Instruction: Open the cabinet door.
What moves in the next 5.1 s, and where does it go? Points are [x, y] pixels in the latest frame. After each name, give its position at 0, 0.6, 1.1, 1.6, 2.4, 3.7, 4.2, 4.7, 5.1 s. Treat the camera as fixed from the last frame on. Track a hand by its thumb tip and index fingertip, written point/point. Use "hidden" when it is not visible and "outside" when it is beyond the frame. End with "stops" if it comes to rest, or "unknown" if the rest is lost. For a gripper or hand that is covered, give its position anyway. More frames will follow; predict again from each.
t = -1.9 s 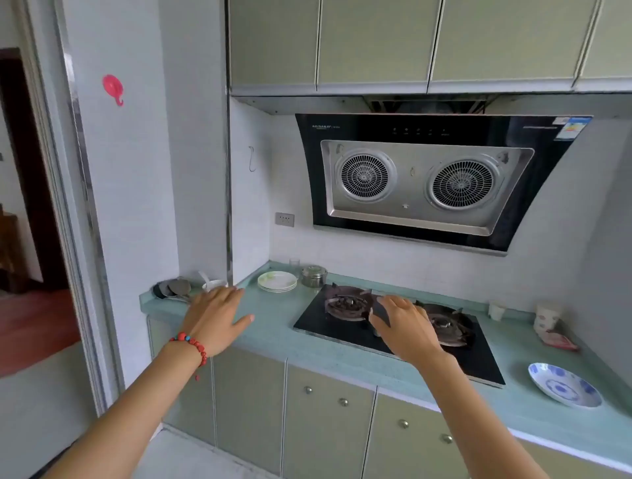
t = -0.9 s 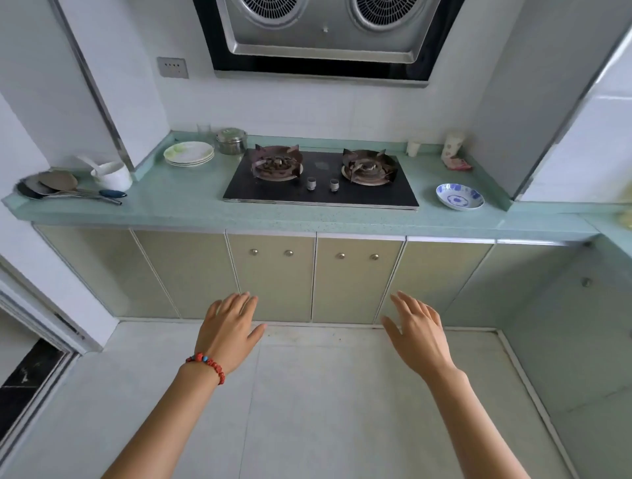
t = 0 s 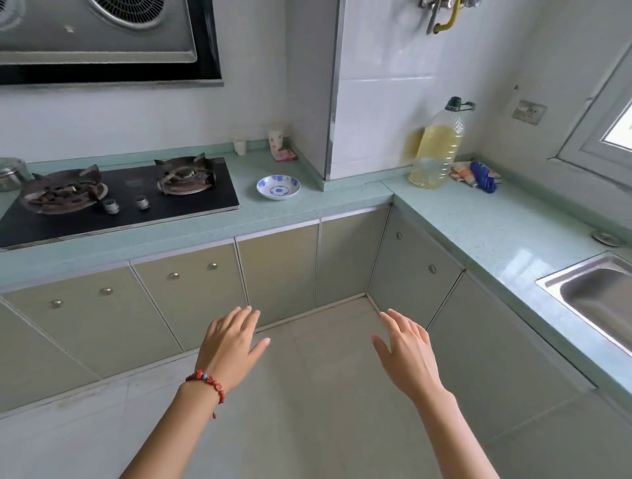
olive-green cabinet door: [281, 275] [281, 275] [281, 275] [281, 275] [280, 265] [273, 278] [266, 287] [257, 299] [255, 297]
olive-green cabinet door: [350, 257] [350, 257] [350, 257] [350, 257] [359, 248] [378, 254] [385, 257] [392, 259] [392, 258]
left hand: [268, 334]/[255, 310] [297, 250]/[289, 236] [309, 231]/[299, 229] [322, 228]/[314, 226] [318, 221]/[316, 215] [320, 262]/[318, 258] [307, 280]/[303, 277] [278, 297]/[271, 298] [283, 297]/[275, 292]
right hand: [373, 331]/[381, 307] [365, 244]/[371, 232] [352, 220]/[353, 212] [342, 217]/[341, 218] [327, 218]/[327, 214] [372, 245]/[375, 243] [391, 249]/[391, 247] [409, 252]/[408, 253] [404, 255]/[410, 258]

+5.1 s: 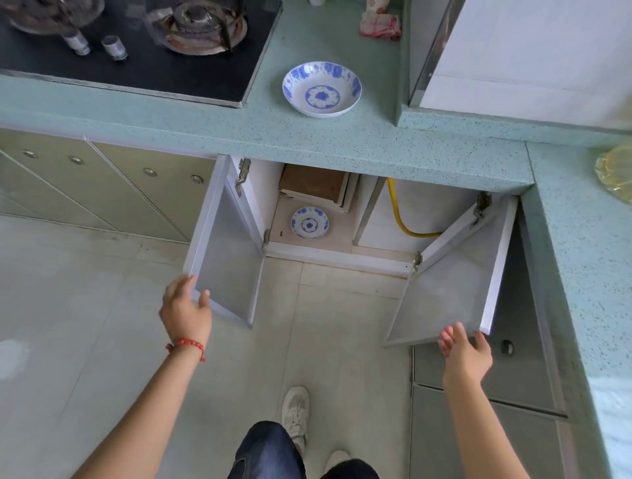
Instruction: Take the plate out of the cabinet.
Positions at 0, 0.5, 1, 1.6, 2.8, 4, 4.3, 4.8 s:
olive-green cabinet door: [226, 247] [179, 277] stops
olive-green cabinet door: [459, 279] [494, 324] stops
blue and white floral plate: [310, 222] [310, 222] [310, 222] [310, 222] [308, 231] [304, 237] [298, 227] [272, 208]
left hand: [206, 297]/[199, 282] [284, 278]/[276, 263] [300, 254]/[292, 242] [297, 235]/[294, 225] [292, 233]/[291, 227] [280, 244]/[280, 230] [266, 238]/[264, 223] [230, 224]/[226, 205]
right hand: [458, 325]/[470, 329] [349, 280]/[359, 271] [342, 253]/[348, 246] [329, 233]/[334, 226] [325, 234]/[323, 230] [334, 244]/[326, 236] [335, 235]/[328, 225] [324, 216]/[313, 213]

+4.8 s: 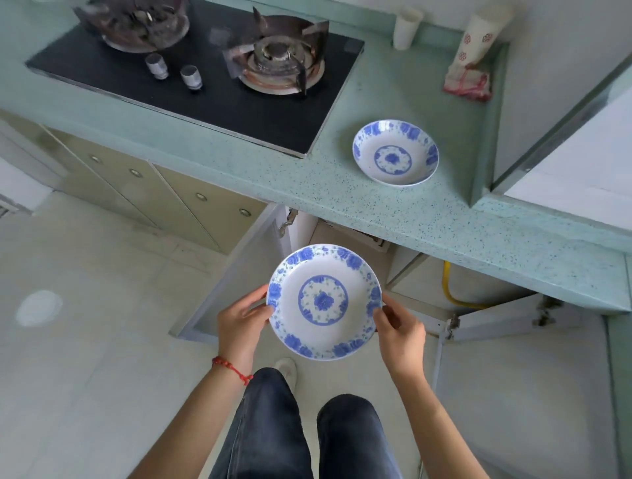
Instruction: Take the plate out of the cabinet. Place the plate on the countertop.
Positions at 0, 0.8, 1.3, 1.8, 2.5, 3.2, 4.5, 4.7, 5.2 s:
blue and white floral plate: [324, 301] [60, 471] outside outside outside outside outside outside outside
left hand: [276, 305]/[276, 283] outside outside outside outside outside outside outside outside
right hand: [377, 312]/[367, 311] [139, 401]/[102, 404] outside outside outside outside outside outside [5, 28]/[3, 20]

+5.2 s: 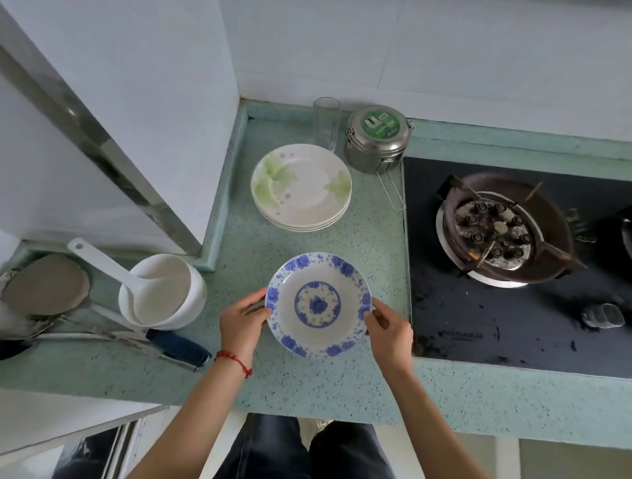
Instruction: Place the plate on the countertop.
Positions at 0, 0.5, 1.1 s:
blue and white floral plate: [318, 305] [313, 294] [313, 283]
left hand: [272, 310]/[274, 286] [270, 302]/[272, 276] [269, 286]/[269, 267]
right hand: [368, 310]/[359, 297] [360, 301]/[353, 288] [357, 288]/[365, 274]

